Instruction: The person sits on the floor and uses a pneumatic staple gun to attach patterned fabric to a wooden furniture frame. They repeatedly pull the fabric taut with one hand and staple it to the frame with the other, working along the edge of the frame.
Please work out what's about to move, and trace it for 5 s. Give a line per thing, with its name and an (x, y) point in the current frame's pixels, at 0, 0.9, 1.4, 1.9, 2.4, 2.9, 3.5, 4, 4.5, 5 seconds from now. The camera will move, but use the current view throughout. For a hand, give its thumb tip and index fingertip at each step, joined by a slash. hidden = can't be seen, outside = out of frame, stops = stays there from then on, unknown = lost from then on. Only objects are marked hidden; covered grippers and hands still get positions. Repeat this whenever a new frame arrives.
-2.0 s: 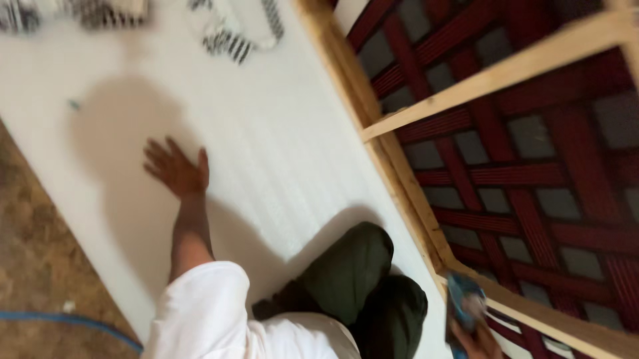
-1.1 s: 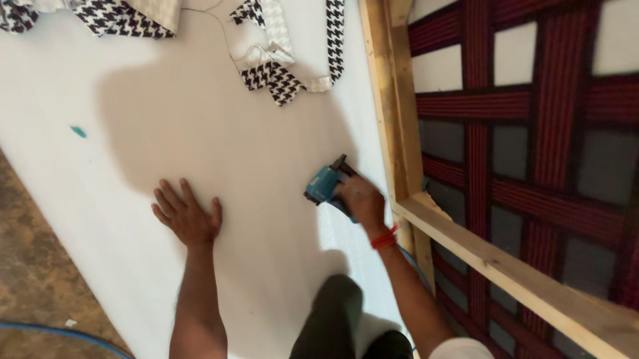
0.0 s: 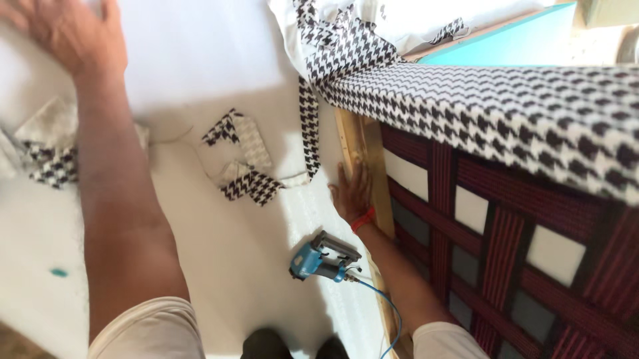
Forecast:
right hand: (326, 182)/(338, 157) (328, 182)/(338, 151) (322, 186)/(336, 165) (288, 274)/(294, 269) (412, 332)/(422, 306) outside outside/(604, 336) outside/(634, 345) outside/(612, 304) outside

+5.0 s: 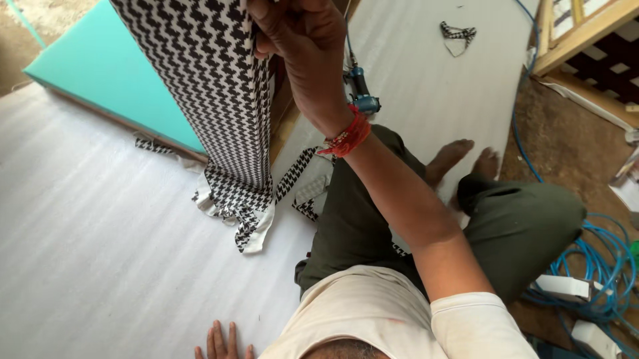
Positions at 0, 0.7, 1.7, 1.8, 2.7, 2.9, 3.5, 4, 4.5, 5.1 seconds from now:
left hand: (251, 344)/(229, 320) (246, 348)/(229, 324) (272, 38)/outside (282, 32)/outside (273, 6)/outside (274, 13)/(277, 4) (273, 14)/outside (267, 12)/outside (275, 17)/outside (277, 20)/outside
right hand: (271, 20)/outside (265, 22)/(262, 10) (323, 15)/(274, 49) (325, 15)/(280, 50) (317, 4)/(303, 31) (312, 18)/(287, 52) (298, 1)/(295, 41) (297, 17)/(292, 53) (300, 27)/(288, 58) outside/(303, 23)

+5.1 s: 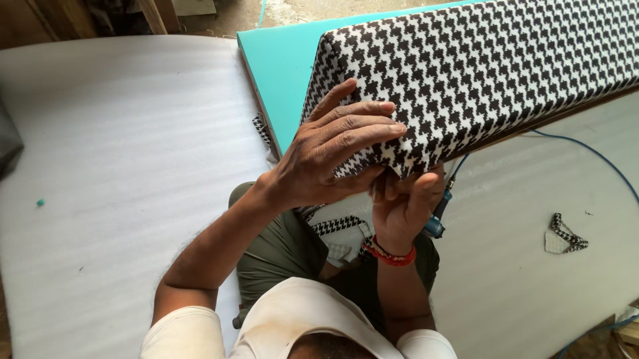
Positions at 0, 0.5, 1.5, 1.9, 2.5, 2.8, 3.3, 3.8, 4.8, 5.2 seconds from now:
left hand: (386, 171)/(396, 137) (398, 181)/(402, 161) (392, 167)/(405, 156) (398, 178)/(405, 173) (376, 163)/(390, 149) (401, 13)/(382, 48) (413, 32)/(387, 3) (459, 153)/(479, 80) (396, 173)/(409, 174) outside/(421, 6)
right hand: (436, 185)/(402, 182) (406, 168)/(407, 161) (444, 180)/(390, 182) (419, 181)/(385, 194) (397, 175)/(376, 180) (402, 177)/(382, 183) (394, 182)/(373, 188) (387, 180)/(368, 180) (388, 177)/(365, 175) (379, 176)/(360, 190)

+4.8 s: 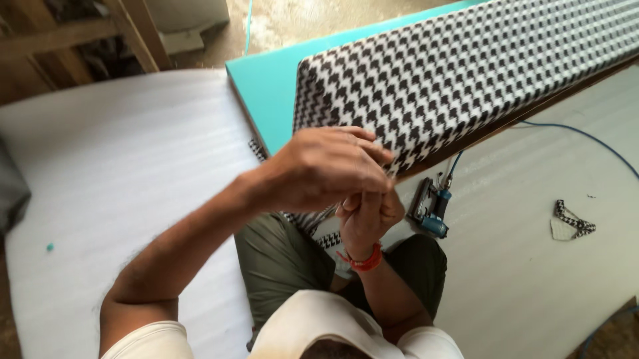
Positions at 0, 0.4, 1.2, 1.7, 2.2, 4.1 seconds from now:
left hand: (381, 184)/(392, 184) (409, 11)/(391, 24) (422, 146)/(453, 96) (403, 152)/(420, 91) (384, 179)/(415, 135) (454, 41)/(452, 29)
right hand: (376, 188)/(355, 188) (368, 188)/(352, 202) (362, 189)/(348, 202) (371, 189)/(350, 198) (374, 189)/(362, 194) (327, 202)/(333, 199)

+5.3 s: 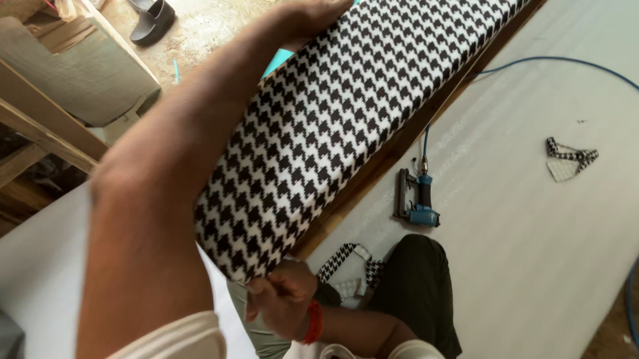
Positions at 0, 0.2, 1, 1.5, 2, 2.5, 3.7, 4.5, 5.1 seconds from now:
right hand: (257, 281)/(264, 285) (248, 288)/(258, 296) (292, 268)/(286, 274) (299, 259)/(289, 262) (295, 258)/(284, 262) (298, 254)/(293, 252) (293, 260)/(292, 264) (284, 264)/(288, 254) (372, 206)/(377, 197)

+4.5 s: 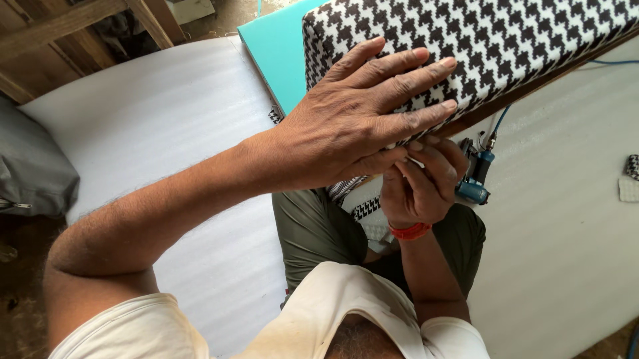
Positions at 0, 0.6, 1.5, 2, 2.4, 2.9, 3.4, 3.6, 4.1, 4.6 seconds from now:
blue pneumatic staple gun: (474, 177) (474, 177) (467, 165) (479, 184) (476, 181) (499, 182) (503, 188) (478, 199) (476, 215) (411, 183)
left hand: (410, 155)/(454, 109) (399, 137)/(443, 99) (387, 136)/(364, 69) (388, 136)/(385, 71) (389, 131)/(363, 65) (388, 129)/(362, 61) (388, 129)/(369, 64) (388, 130)/(373, 63) (392, 131)/(396, 85) (399, 141)/(415, 137)
right hand: (387, 162)/(394, 154) (451, 152)/(461, 144) (442, 184)/(469, 169) (481, 203)/(481, 178) (471, 195)/(478, 164) (492, 185)/(493, 168) (468, 216)/(467, 211) (436, 235)/(440, 211) (420, 240)/(430, 197) (396, 185)/(422, 167)

